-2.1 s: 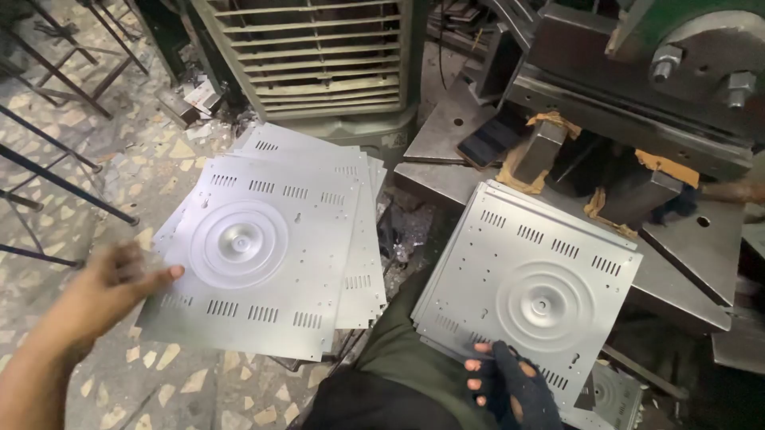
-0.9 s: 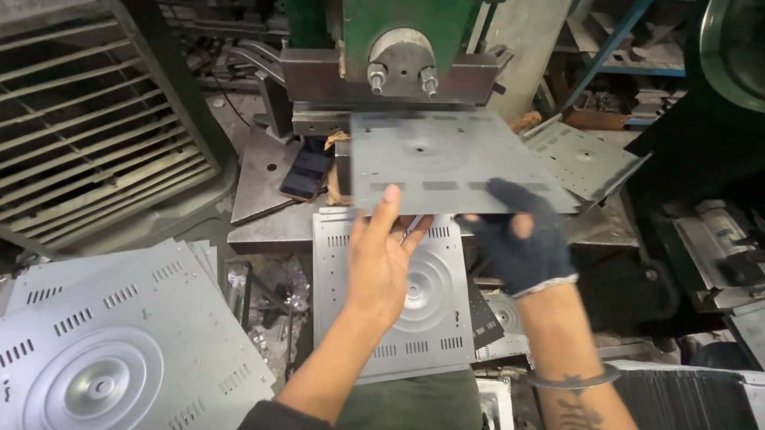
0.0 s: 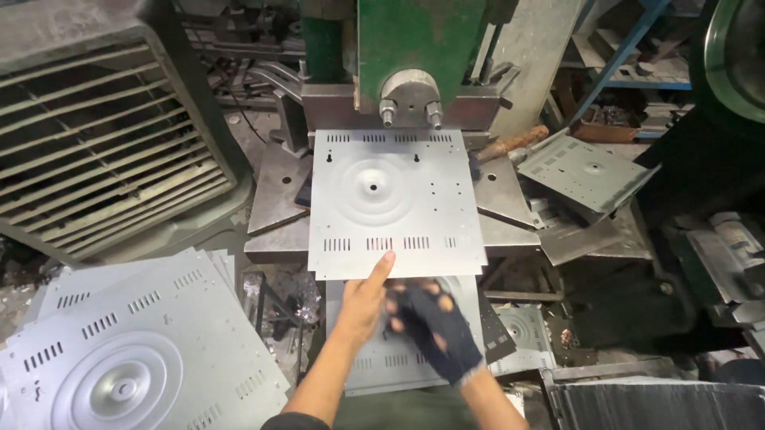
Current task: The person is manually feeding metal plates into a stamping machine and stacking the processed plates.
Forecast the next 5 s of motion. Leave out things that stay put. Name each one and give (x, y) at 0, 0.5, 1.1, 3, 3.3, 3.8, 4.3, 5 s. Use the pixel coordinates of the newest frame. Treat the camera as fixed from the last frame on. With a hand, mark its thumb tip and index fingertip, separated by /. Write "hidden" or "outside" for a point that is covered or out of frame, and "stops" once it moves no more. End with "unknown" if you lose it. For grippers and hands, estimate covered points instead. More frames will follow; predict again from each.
square slotted metal plate: (394, 201) (431, 222) (446, 176) (397, 300) stops
square slotted metal plate: (137, 376) (137, 376) (137, 376) (137, 376) (128, 384) (99, 387) (63, 412) (85, 393)
left hand: (388, 256)/(400, 266) (362, 222)/(379, 212) (368, 163)/(375, 168) (326, 338)/(320, 291) (79, 409)/outside outside outside outside
right hand: (411, 295)/(396, 295) (457, 311)/(479, 278) (445, 238)/(480, 208) (418, 362)/(405, 387) (400, 342)/(386, 359) (376, 354)/(362, 367) (355, 363)/(344, 375) (369, 364)/(357, 375)

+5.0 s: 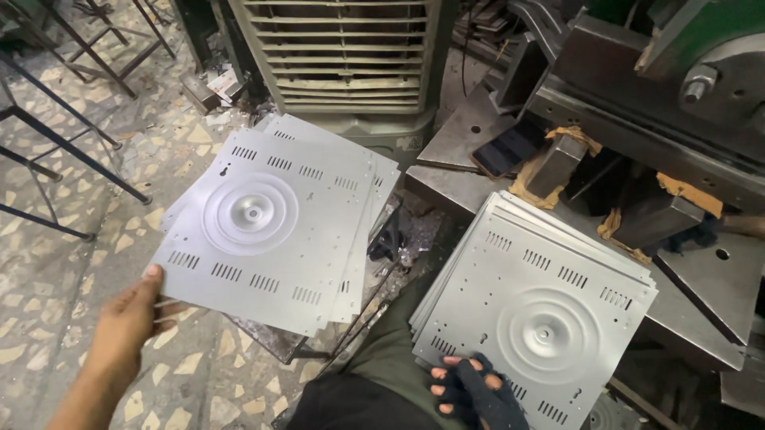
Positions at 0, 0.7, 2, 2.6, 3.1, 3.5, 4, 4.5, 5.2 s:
square slotted metal plate: (265, 229) (269, 203) (276, 221) (421, 208) (639, 280) outside (708, 239) (650, 253) (761, 285)
left hand: (153, 273)/(175, 286) (95, 194)/(110, 207) (142, 247)/(146, 238) (340, 211)/(345, 173) (519, 279)/(504, 241) (737, 302)/(699, 281) (722, 270)/(656, 273) (648, 316)/(606, 296) (672, 234)/(639, 218)
right hand: (468, 363)/(448, 364) (481, 365)/(461, 366) (463, 375)/(447, 376) (484, 379)/(439, 352) (625, 397)/(639, 369) outside (707, 327)/(745, 318) (622, 390)/(639, 369) outside

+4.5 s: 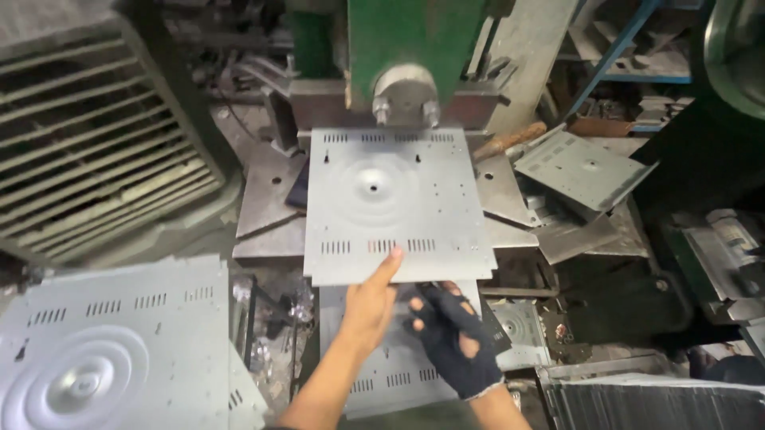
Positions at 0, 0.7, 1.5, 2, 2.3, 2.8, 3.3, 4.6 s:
square slotted metal plate: (394, 201) (450, 189) (421, 178) (409, 195) (407, 232) (401, 318) (398, 286) (399, 292)
stack of flanged metal plates: (398, 346) (398, 346) (398, 346) (398, 346) (398, 346) (398, 346) (407, 282) (403, 288)
left hand: (408, 250)/(391, 248) (387, 184)/(374, 180) (346, 166)/(325, 174) (340, 189)/(332, 190) (337, 253)/(317, 229) (357, 312)/(308, 301) (352, 273)/(295, 269) (349, 274)/(303, 274)
right hand: (443, 305)/(443, 283) (496, 268)/(518, 229) (447, 237)/(477, 210) (456, 245)/(456, 234) (457, 316)/(446, 326) (472, 329)/(484, 315) (435, 279)/(463, 267) (439, 290)/(465, 280)

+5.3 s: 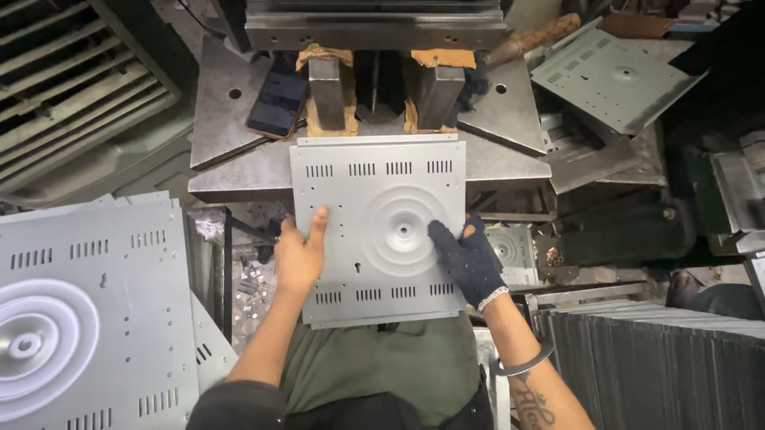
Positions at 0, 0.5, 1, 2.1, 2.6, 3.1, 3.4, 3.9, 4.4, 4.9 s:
square slotted metal plate: (382, 231) (378, 223) (363, 221) (372, 223) (385, 253) stops
square slotted metal plate: (66, 337) (66, 337) (66, 337) (66, 337) (13, 328) outside (263, 166) (492, 86) (385, 92) (397, 94)
stack of flanged metal plates: (382, 233) (377, 226) (360, 222) (372, 226) (343, 273) stops
left hand: (325, 209)/(302, 223) (322, 198)/(299, 224) (313, 195)/(296, 216) (321, 199)/(282, 202) outside outside (133, 213)/(145, 195) (373, 57)/(371, 80) (388, 125)/(400, 177) (397, 117)/(388, 142)
right hand: (425, 222)/(446, 218) (421, 225)/(436, 236) (419, 225)/(431, 225) (427, 212)/(457, 213) unknown

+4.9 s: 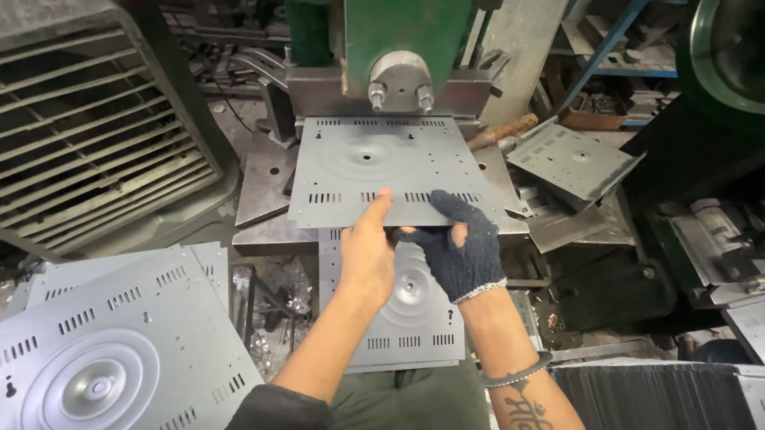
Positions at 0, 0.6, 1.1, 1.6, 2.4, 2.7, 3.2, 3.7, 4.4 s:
square slotted metal plate: (392, 170) (445, 233) (450, 187) (439, 162) (392, 188) (387, 240) (349, 291) stops
square slotted metal plate: (114, 376) (114, 376) (114, 376) (114, 376) (114, 376) outside outside outside outside
square slotted metal plate: hidden hidden hidden hidden hidden outside outside outside (111, 317)
left hand: (393, 184)/(388, 204) (340, 246)/(355, 232) (367, 199)/(364, 173) (355, 167)/(347, 152) (208, 282)/(177, 257) outside outside outside (130, 377)/(66, 366)
right hand: (420, 224)/(441, 201) (481, 304)/(489, 276) (468, 255)/(480, 232) (442, 220)/(475, 195) (422, 248)/(414, 242) (418, 326)/(420, 315) (385, 375)/(380, 375) (317, 371)/(310, 377) (245, 329)/(214, 310)

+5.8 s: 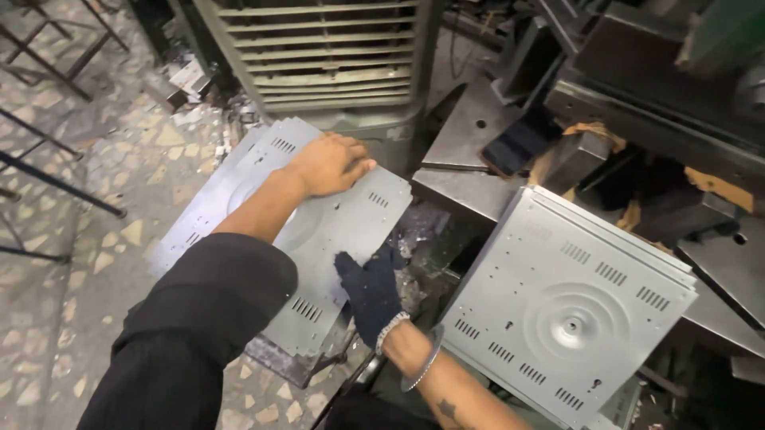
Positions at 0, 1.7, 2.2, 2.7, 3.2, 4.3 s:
square slotted metal plate: (293, 233) (736, 318) outside outside outside outside
left hand: (372, 166)/(358, 166) (534, 286)/(510, 257) (710, 338)/(682, 301) (761, 310)/(742, 329) (660, 369)/(649, 316) (646, 214)/(596, 200)
right hand: (332, 259)/(349, 259) (650, 397)/(702, 384) (713, 358)/outside (673, 340)/(759, 337) outside (708, 354)/outside

